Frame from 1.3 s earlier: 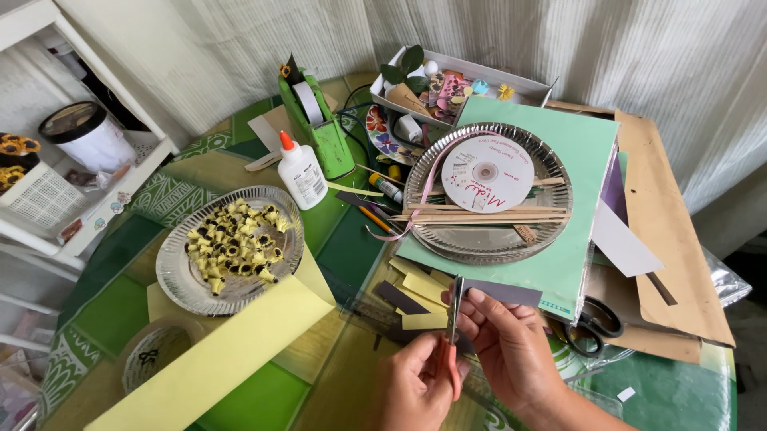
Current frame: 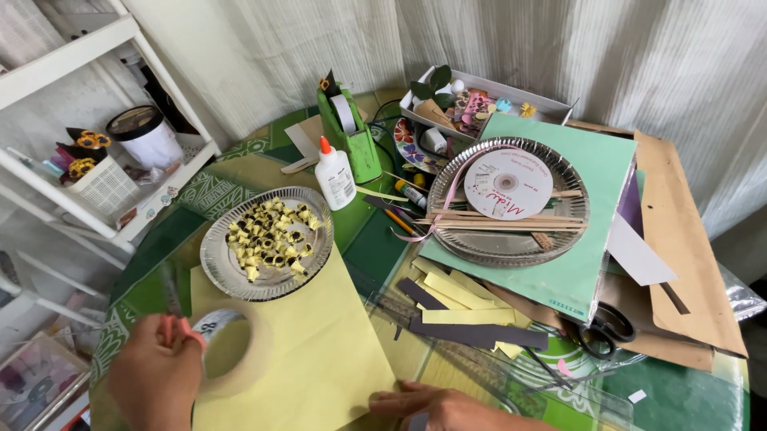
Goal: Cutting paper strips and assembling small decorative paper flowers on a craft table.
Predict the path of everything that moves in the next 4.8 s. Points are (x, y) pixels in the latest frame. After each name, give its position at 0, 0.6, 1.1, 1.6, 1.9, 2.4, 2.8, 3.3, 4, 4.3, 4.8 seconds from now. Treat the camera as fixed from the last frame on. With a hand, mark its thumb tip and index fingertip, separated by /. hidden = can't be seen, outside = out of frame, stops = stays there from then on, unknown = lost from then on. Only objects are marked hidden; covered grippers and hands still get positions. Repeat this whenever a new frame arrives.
orange-handled scissors: (177, 318) (375, 301) (479, 345) (478, 343) (478, 341) (476, 340) (477, 341) (477, 339) (478, 341) stops
dark gray paper strip: (418, 421) (519, 287) (521, 292) stops
roll of clear packing tape: (225, 350) (282, 372) stops
left hand: (197, 336)/(185, 334) (400, 326)/(390, 299) (494, 373)/(480, 353) (493, 369)/(483, 358) (491, 365)/(486, 354) (488, 367)/(484, 354) (488, 369)/(480, 361) (481, 362)/(486, 358) (484, 368)/(477, 369) (487, 367)/(483, 363) (500, 371)/(486, 361)
right hand: outside (494, 297)/(481, 295) (495, 296)/(475, 292) (492, 298)/(473, 295) (492, 298)/(475, 302) (492, 298)/(475, 301) (490, 297)/(469, 293) (490, 295)/(468, 294) (490, 295)/(468, 290) (489, 294)/(466, 291) (493, 301)/(466, 294)

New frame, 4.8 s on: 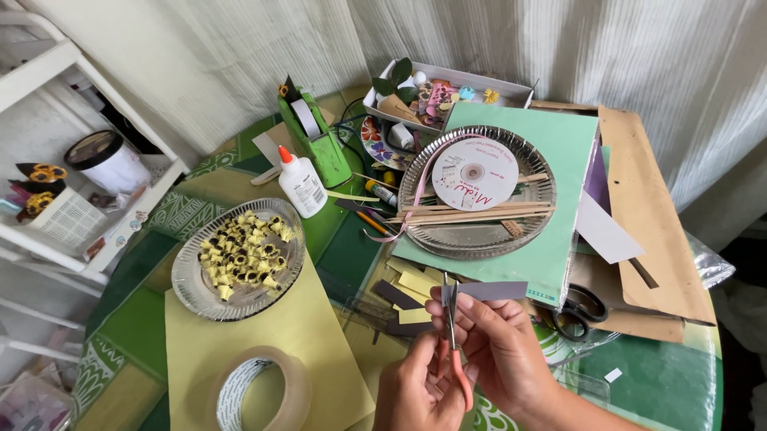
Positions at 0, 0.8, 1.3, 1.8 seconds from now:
orange-handled scissors: (453, 344) (451, 363) stops
dark gray paper strip: (484, 291) (474, 301) stops
left hand: (470, 369)/(458, 360) (463, 386)/(458, 356) (461, 388)/(456, 370) (469, 385)/(461, 371)
right hand: (459, 299)/(434, 294) (450, 319)/(430, 313) (446, 319)/(426, 315) (455, 311)/(447, 309)

